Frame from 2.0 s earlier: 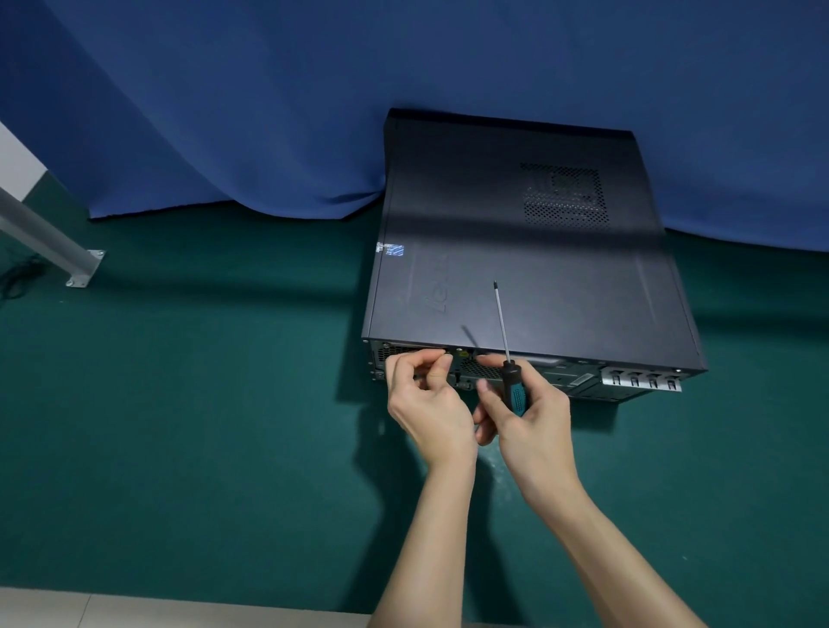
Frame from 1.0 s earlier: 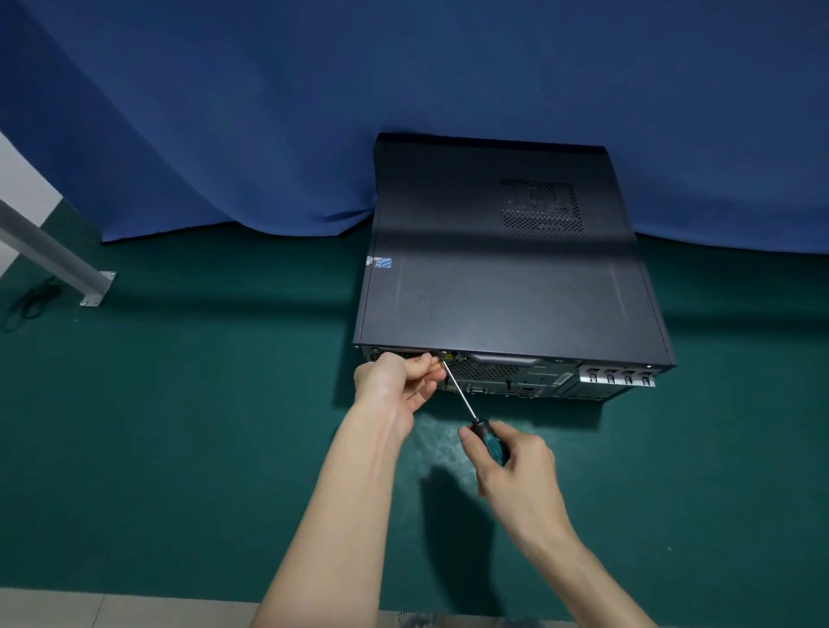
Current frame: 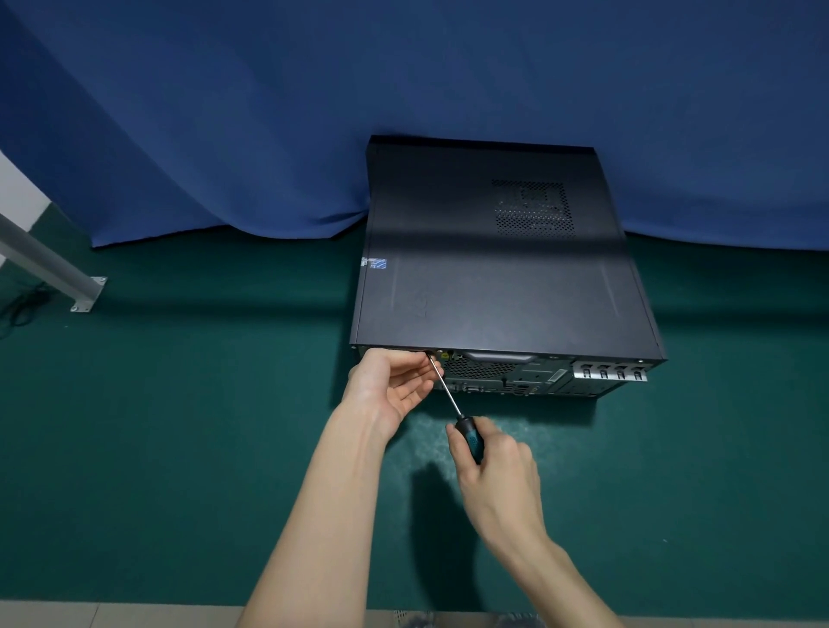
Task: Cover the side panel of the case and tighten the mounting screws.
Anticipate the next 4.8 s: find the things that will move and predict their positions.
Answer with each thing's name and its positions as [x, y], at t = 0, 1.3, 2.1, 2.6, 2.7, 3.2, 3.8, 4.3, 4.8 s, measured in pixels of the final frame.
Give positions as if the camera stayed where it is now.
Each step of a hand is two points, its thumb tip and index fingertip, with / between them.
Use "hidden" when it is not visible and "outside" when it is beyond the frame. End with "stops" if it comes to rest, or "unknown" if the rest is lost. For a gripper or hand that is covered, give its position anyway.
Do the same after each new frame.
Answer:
screwdriver with teal and black handle: [462, 420] [437, 428] [444, 433] [444, 432] [443, 433] [448, 437] [418, 445] [389, 421] [386, 419]
left hand: [427, 365]/[432, 358] [436, 366]/[444, 369] [441, 433]/[458, 390] [452, 422]/[460, 389] [442, 429]/[457, 387] [452, 433]/[449, 396] [421, 390]/[421, 390] [382, 361]/[382, 363] [382, 361]/[387, 361]
right hand: [453, 420]/[457, 442] [428, 422]/[419, 453] [449, 432]/[438, 425] [408, 463]/[413, 456] [408, 460]/[419, 455] [417, 467]/[440, 475] [392, 450]/[408, 495] [382, 423]/[383, 470] [372, 426]/[377, 464]

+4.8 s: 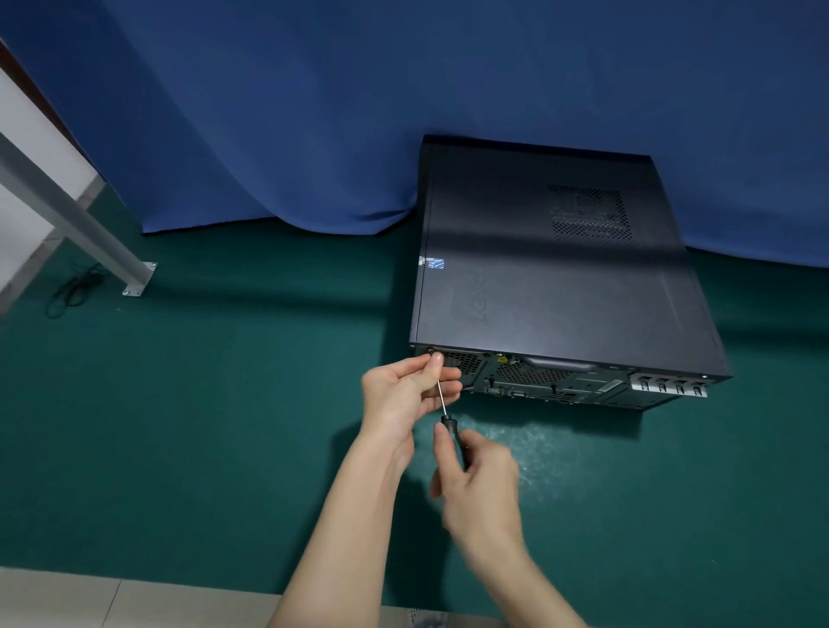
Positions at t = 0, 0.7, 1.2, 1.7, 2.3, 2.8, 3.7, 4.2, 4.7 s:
left hand: [442, 362]/[444, 362] [442, 361]/[453, 363] [434, 353]/[455, 367] [432, 362]/[453, 364] [439, 351]/[449, 366] [440, 361]/[451, 374] [438, 360]/[448, 371] [437, 355]/[445, 366] [434, 293]/[417, 262]
right hand: [434, 427]/[436, 465] [427, 419]/[442, 450] [438, 419]/[440, 446] [435, 413]/[427, 448] [445, 410]/[423, 441] [417, 428]/[409, 445] [415, 448]/[440, 476] [425, 417]/[446, 444] [432, 412]/[449, 430]

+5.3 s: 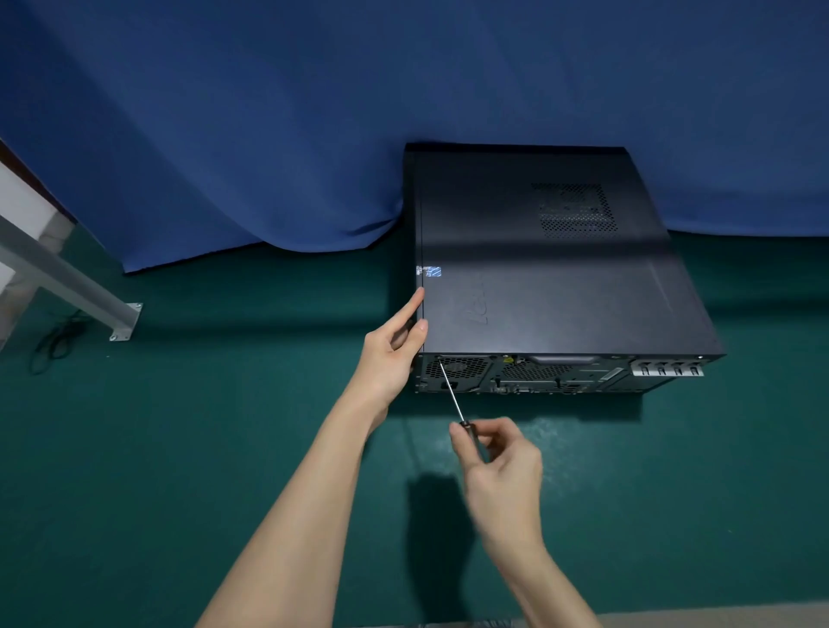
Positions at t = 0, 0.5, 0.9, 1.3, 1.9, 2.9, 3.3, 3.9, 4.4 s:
screwdriver with teal and black handle: [468, 427] [466, 423] [474, 424] [466, 431] [471, 426] [466, 429] [533, 428] [739, 294] [649, 308]
left hand: [430, 323]/[427, 289] [433, 323]/[428, 290] [446, 347]/[439, 301] [435, 351]/[434, 298] [424, 355]/[432, 297] [425, 358]/[432, 295] [431, 348]/[432, 300] [568, 273]/[559, 280] [578, 272]/[576, 275]
right hand: [456, 423]/[466, 436] [451, 414]/[463, 435] [469, 407]/[467, 423] [457, 404]/[444, 425] [467, 407]/[441, 429] [459, 417]/[456, 433] [518, 414]/[530, 435] [729, 301]/[737, 292] [648, 313]/[655, 310]

